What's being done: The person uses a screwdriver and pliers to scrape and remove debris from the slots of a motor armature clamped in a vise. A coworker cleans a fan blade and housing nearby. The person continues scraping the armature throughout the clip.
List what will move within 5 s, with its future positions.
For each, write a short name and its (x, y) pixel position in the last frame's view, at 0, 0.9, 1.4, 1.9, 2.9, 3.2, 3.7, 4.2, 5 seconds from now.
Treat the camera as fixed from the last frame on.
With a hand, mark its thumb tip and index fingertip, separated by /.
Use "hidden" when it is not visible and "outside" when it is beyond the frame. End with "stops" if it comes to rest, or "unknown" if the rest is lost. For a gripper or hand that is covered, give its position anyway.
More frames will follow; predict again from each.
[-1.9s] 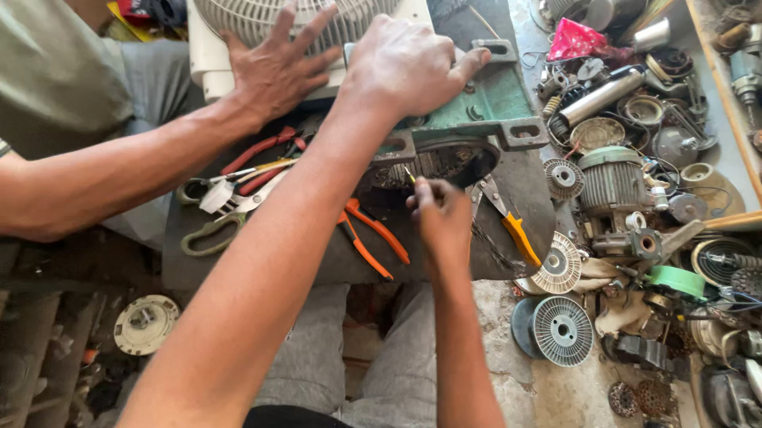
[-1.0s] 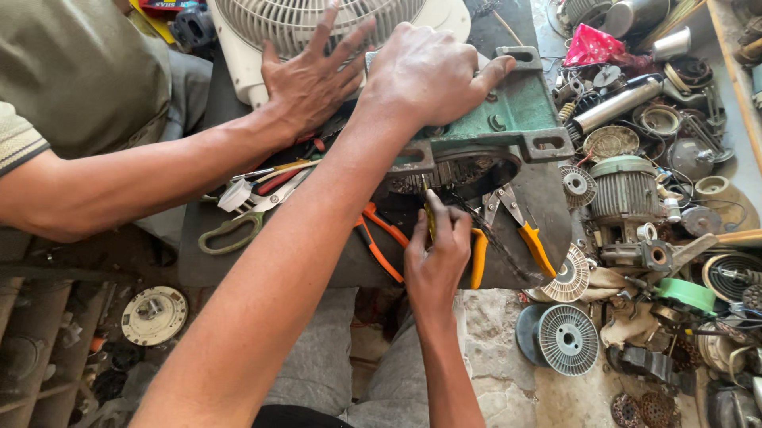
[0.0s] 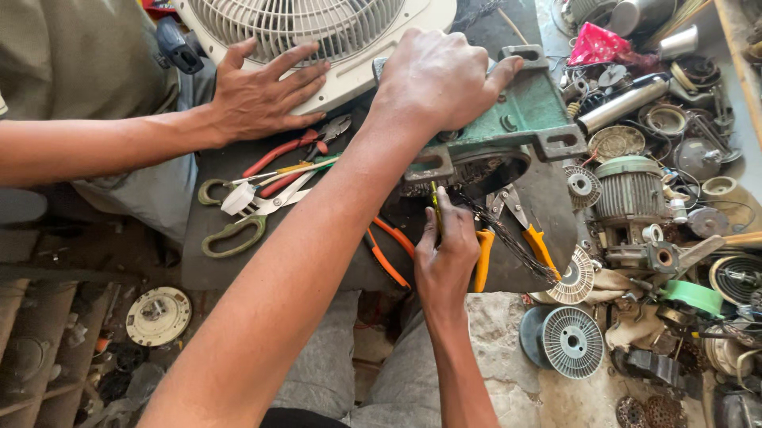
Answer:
small yellow screwdriver: (437, 208) (455, 183) (437, 201) (449, 183) (380, 252) (416, 247) (482, 238) (455, 225) (486, 220)
orange-handled pliers: (381, 240) (381, 240) (381, 240) (381, 240) (379, 236) (448, 277) (464, 221) (446, 213) (459, 214)
right hand: (433, 216)/(442, 187) (450, 184)/(455, 178) (435, 209)/(442, 191) (445, 186)/(448, 183) (375, 275)/(400, 253) (439, 317)/(442, 295) (466, 254)/(476, 228) (457, 249)/(466, 218) (464, 251)/(454, 229)

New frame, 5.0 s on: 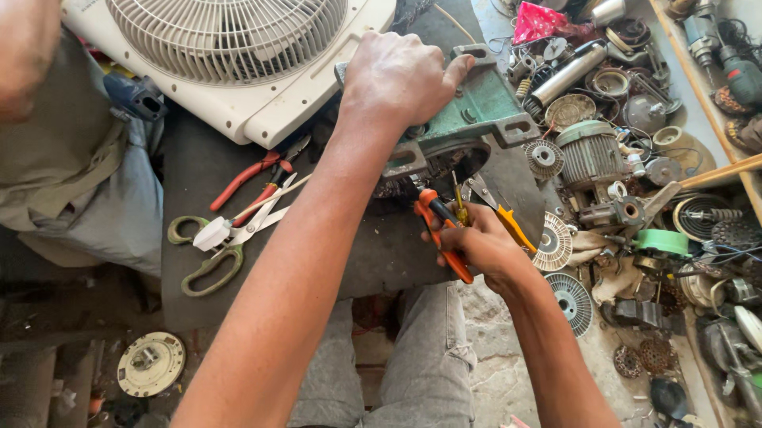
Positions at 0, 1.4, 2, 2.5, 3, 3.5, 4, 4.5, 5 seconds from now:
small yellow screwdriver: (460, 207) (456, 216) (440, 224) (441, 219) (446, 245) (439, 243) (438, 232) (443, 316) (510, 344)
orange-handled pliers: (432, 207) (420, 209) (420, 207) (424, 209) (413, 233) (423, 223) (418, 216) (419, 291) (480, 318)
left hand: (468, 59)/(426, 85) (460, 60)/(426, 80) (455, 60)/(410, 84) (473, 58)/(422, 80) (469, 55)/(428, 72) (479, 60)/(433, 78) (476, 56)/(423, 73) stops
right hand: (444, 240)/(432, 221) (438, 255)/(416, 215) (430, 244)/(436, 226) (432, 247)/(430, 227) (422, 281)/(418, 250) (428, 262)/(433, 237) (418, 252)/(417, 231) (421, 327)/(411, 297) (480, 367)/(476, 330)

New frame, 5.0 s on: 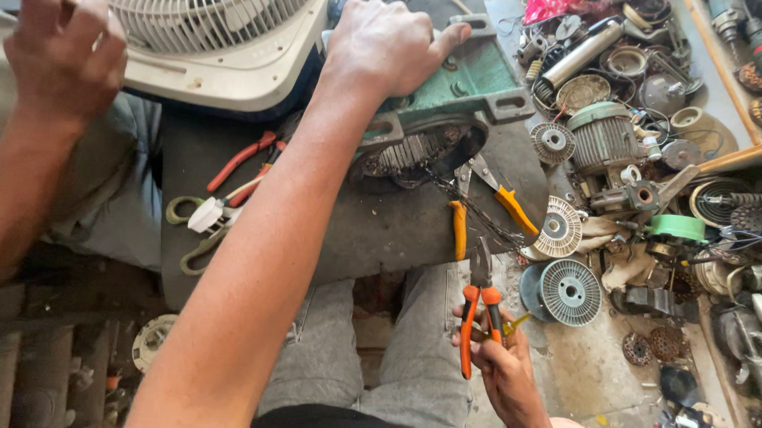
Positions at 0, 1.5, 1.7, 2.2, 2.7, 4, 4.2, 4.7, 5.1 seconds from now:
small yellow screwdriver: (512, 327) (452, 285) (524, 258) (520, 290) (416, 212) (425, 212) (425, 210) (418, 209) (415, 203)
orange-handled pliers: (481, 301) (361, 236) stops
left hand: (466, 28)/(418, 50) (477, 22)/(436, 24) (477, 25)/(428, 33) (476, 24)/(429, 41) (468, 32)/(418, 55) (477, 28)/(431, 52) stops
right hand: (481, 349)/(477, 314) (464, 253)/(444, 246) (497, 243)/(484, 247) (497, 270)/(491, 265) (407, 200)/(412, 185) (417, 203)/(422, 191) (416, 201)/(421, 189) (410, 201)/(415, 189) (410, 195)/(416, 183)

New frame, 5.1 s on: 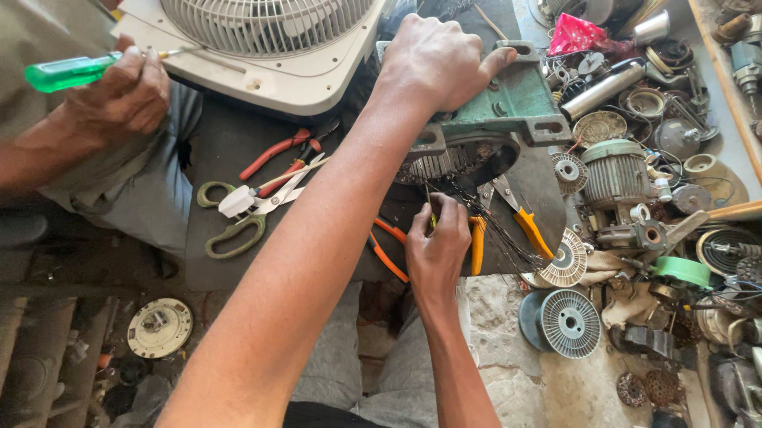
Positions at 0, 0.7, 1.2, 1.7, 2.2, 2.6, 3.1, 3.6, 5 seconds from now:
small yellow screwdriver: (432, 215) (436, 205) (467, 206) (457, 195) (451, 197) (496, 242) (571, 254) (428, 256) (435, 222)
left hand: (513, 52)/(463, 72) (514, 54)/(467, 70) (521, 54)/(476, 68) (515, 56)/(467, 72) (529, 59)/(482, 70) (523, 57)/(476, 67) (516, 52)/(468, 65) (521, 48)/(476, 57) (523, 49)/(485, 52)
right hand: (428, 207)/(435, 196) (433, 198)/(442, 190) (450, 188)/(466, 178) (429, 198)/(443, 194) (437, 196)/(449, 188) (480, 235)/(482, 226) (535, 233)/(535, 234) (423, 245)/(426, 227) (429, 217)/(436, 202)

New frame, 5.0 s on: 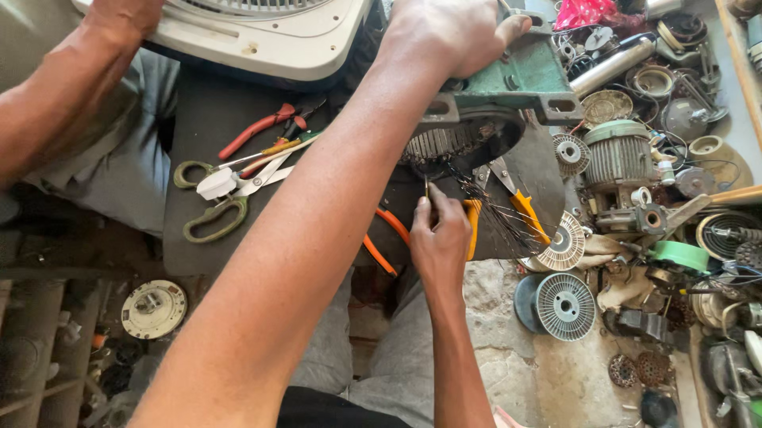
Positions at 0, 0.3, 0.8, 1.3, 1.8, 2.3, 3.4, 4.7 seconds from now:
small yellow screwdriver: (430, 206) (431, 209) (427, 204) (421, 194) (440, 187) (425, 194) (449, 193) (432, 216)
left hand: (526, 19)/(486, 22) (532, 22)/(499, 20) (531, 19)/(490, 17) (525, 14)/(489, 11) (523, 19)/(471, 28) (520, 20)/(468, 33) (521, 27)/(470, 42) (516, 23)/(465, 39)
right hand: (423, 200)/(431, 185) (423, 193)/(430, 186) (421, 187)/(426, 183) (417, 180)/(423, 179) (430, 175)/(440, 170) (419, 179)/(427, 178) (417, 192)/(445, 199) (423, 206)/(432, 191)

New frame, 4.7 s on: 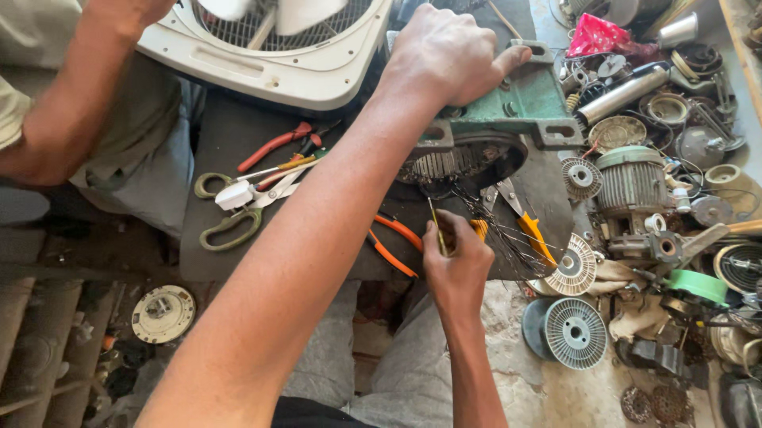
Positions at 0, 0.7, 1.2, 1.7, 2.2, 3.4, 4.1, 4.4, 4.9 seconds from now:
small yellow screwdriver: (439, 234) (439, 221) (432, 223) (430, 210) (426, 205) (424, 212) (434, 198) (438, 201) (459, 223)
left hand: (525, 52)/(476, 66) (532, 50)/(483, 62) (534, 45)/(495, 45) (530, 42)/(490, 39) (521, 46)/(468, 53) (513, 41)/(460, 51) (527, 46)/(473, 55) (525, 48)/(472, 59) (531, 54)/(481, 68)
right hand: (431, 223)/(440, 209) (432, 210)/(435, 206) (428, 207)/(431, 201) (427, 200)/(431, 191) (425, 207)/(429, 195) (422, 199)/(425, 209) (431, 196)/(431, 199) (441, 207)/(434, 210) (464, 230)/(452, 240)

